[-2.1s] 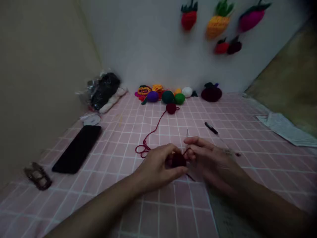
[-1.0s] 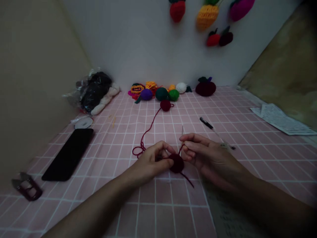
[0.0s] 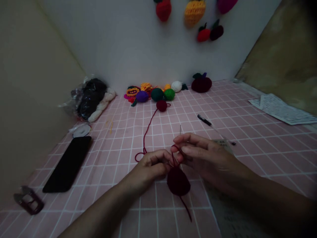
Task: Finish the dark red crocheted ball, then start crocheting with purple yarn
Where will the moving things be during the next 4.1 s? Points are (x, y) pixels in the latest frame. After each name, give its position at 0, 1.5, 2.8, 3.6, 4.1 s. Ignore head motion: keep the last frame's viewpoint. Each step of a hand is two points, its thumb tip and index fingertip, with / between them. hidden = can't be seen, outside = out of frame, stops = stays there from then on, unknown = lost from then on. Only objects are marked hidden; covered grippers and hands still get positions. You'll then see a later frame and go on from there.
dark red crocheted ball: (178, 181) (170, 184) (168, 182) (168, 177) (167, 173)
dark red yarn strand: (144, 150) (145, 150) (144, 148) (144, 144) (144, 143)
left hand: (172, 169)/(172, 168) (177, 170)/(171, 170) (171, 171)/(169, 168) (169, 167)/(166, 164) (167, 164)/(165, 163)
right hand: (183, 148)/(178, 143) (179, 152)/(176, 149) (180, 152)/(175, 148) (180, 138)/(174, 141) (172, 150)/(176, 156)

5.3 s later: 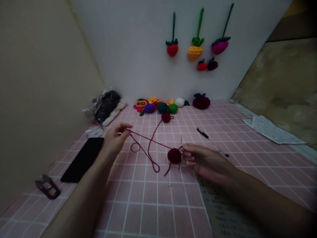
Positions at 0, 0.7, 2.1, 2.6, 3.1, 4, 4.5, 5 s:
dark red crocheted ball: (174, 156) (170, 167) (171, 169) (170, 168) (168, 165) (169, 170) (170, 173) (170, 174)
thread snips: (48, 187) (48, 187) hidden hidden (175, 159) (184, 160) stops
dark red yarn strand: (144, 149) (134, 145) stops
left hand: (130, 130)/(130, 128) (169, 163)/(177, 157) (170, 162)/(170, 161) (171, 156)/(168, 158) (169, 154)/(167, 156) unknown
right hand: (183, 148)/(185, 149) (176, 153)/(174, 157) (18, 214)/(28, 200) unknown

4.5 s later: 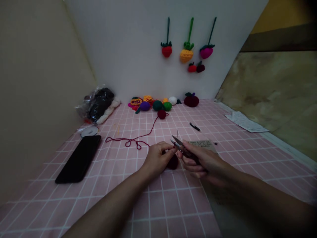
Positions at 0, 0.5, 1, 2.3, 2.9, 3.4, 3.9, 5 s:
left hand: (176, 149)/(179, 156) (177, 148)/(179, 156) (173, 145)/(177, 152) (179, 151)/(177, 154) (179, 150)/(176, 153) (181, 151)/(177, 152) (177, 146)/(176, 152) (185, 152)/(181, 154)

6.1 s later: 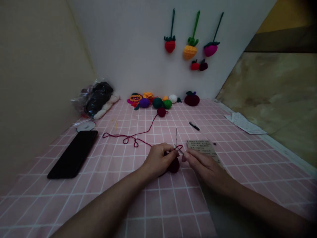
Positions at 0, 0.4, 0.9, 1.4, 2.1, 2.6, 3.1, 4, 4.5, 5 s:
dark red crocheted ball: (173, 165) (173, 165) (176, 165) (176, 167) (176, 165) (188, 156) (185, 158) (185, 157) (185, 159) (185, 160)
thread snips: (184, 155) (185, 154) (191, 152) (191, 155) (192, 156) (209, 145) (204, 147) stops
dark red yarn strand: (131, 138) (131, 137) (132, 137) (131, 139) (132, 137) (140, 138) (135, 138) stops
left hand: (178, 151)/(179, 159) (178, 151)/(176, 164) (177, 147)/(178, 155) (169, 150)/(174, 153) (166, 150)/(168, 151) (149, 134)/(151, 126) (176, 153)/(179, 152) (172, 153)/(174, 154) (175, 155)/(176, 156) (175, 157)/(177, 156)
right hand: (186, 154)/(183, 163) (186, 153)/(189, 165) (179, 155)/(180, 152) (182, 157)/(180, 159) (186, 163)/(189, 169) (201, 152)/(204, 154) (196, 155)/(198, 155) stops

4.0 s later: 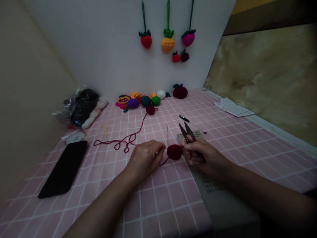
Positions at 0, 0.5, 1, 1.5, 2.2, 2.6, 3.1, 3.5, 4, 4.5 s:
dark red crocheted ball: (174, 152) (174, 154) (174, 155) (174, 155) (170, 150) (168, 152) (168, 153) (169, 152) (167, 150) (161, 149)
thread snips: (190, 138) (189, 139) (189, 139) (188, 140) (191, 138) (184, 138) (167, 139) (171, 138) (172, 135) (170, 138)
left hand: (162, 150)/(164, 151) (165, 152)/(167, 152) (165, 154)/(168, 152) (168, 153)/(167, 154) (160, 149)/(160, 151) (158, 150)/(159, 153) (159, 150)/(161, 152) (161, 146)/(160, 146) (167, 147)/(164, 144) (164, 149)/(164, 147)
right hand: (184, 148)/(186, 147) (183, 149)/(185, 148) (183, 149)/(185, 148) (183, 149)/(185, 148) (184, 147)/(188, 147) (178, 146)/(183, 150) (166, 149)/(165, 149) (163, 145)/(166, 148) (164, 142)/(167, 144) (165, 146)/(168, 147)

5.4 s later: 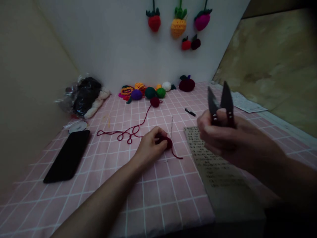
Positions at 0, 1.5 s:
thread snips: (222, 116) (204, 132)
left hand: (167, 142)/(167, 138) (175, 146)/(172, 141)
right hand: (202, 129)/(211, 135) (192, 140)/(196, 147)

